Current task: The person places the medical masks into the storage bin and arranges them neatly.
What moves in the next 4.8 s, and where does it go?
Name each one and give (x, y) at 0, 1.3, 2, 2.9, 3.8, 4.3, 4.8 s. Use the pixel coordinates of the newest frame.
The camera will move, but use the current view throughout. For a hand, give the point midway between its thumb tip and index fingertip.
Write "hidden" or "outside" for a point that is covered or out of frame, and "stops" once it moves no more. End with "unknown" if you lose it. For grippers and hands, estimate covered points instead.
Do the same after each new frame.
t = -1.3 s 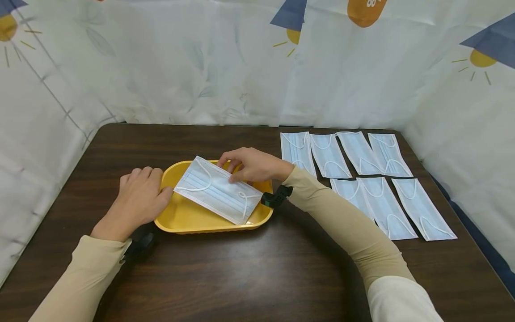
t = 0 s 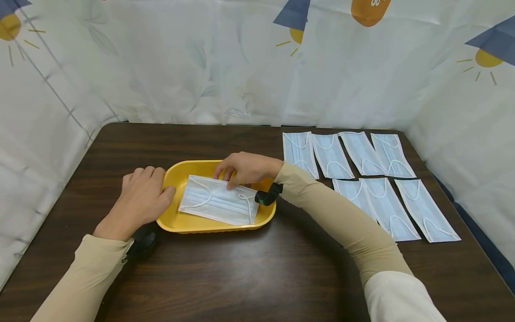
right hand: (211, 185) (204, 191) (203, 189) (206, 185) (228, 159) (253, 134) (276, 124)

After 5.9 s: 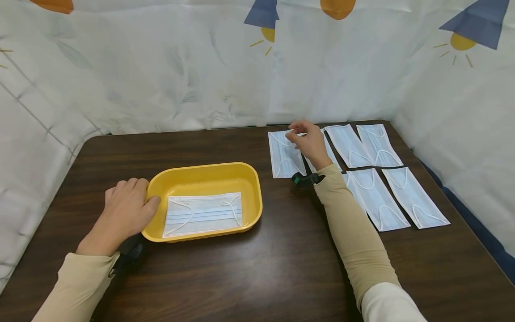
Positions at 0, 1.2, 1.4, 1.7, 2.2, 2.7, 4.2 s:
right hand: (281, 130) (291, 142) (291, 143) (291, 143) (290, 143) (287, 142) (286, 137)

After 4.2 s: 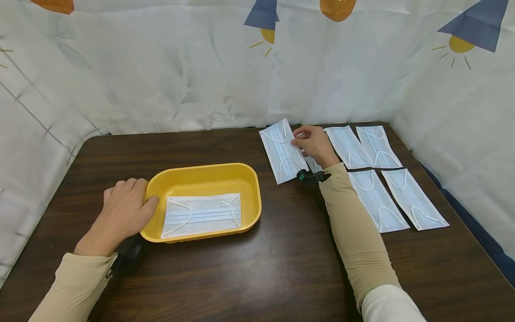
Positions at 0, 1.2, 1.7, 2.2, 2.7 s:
light blue medical mask: (283, 151) (280, 148) (279, 145) (276, 143) (273, 140)
right hand: (286, 138) (282, 133) (282, 130) (279, 127) (276, 123)

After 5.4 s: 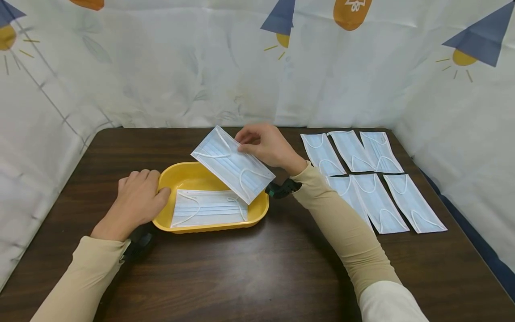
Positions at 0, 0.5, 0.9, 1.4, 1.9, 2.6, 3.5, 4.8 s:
light blue medical mask: (233, 165) (223, 173) (218, 179) (217, 185) (212, 193) (210, 200) (209, 206) (210, 206)
right hand: (229, 146) (215, 154) (208, 160) (203, 167) (196, 176) (191, 182) (189, 190) (184, 188)

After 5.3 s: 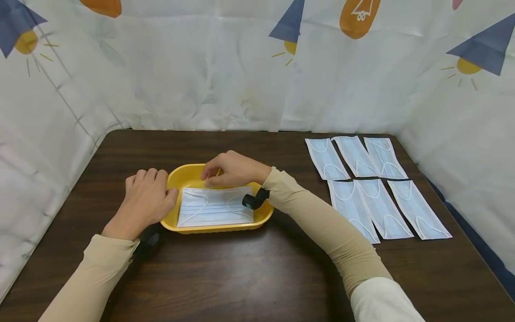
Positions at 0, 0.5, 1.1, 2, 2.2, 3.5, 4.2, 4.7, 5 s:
right hand: (194, 184) (201, 180) (215, 175) (247, 165) (255, 164) (317, 161) (329, 164) (338, 168) (344, 169)

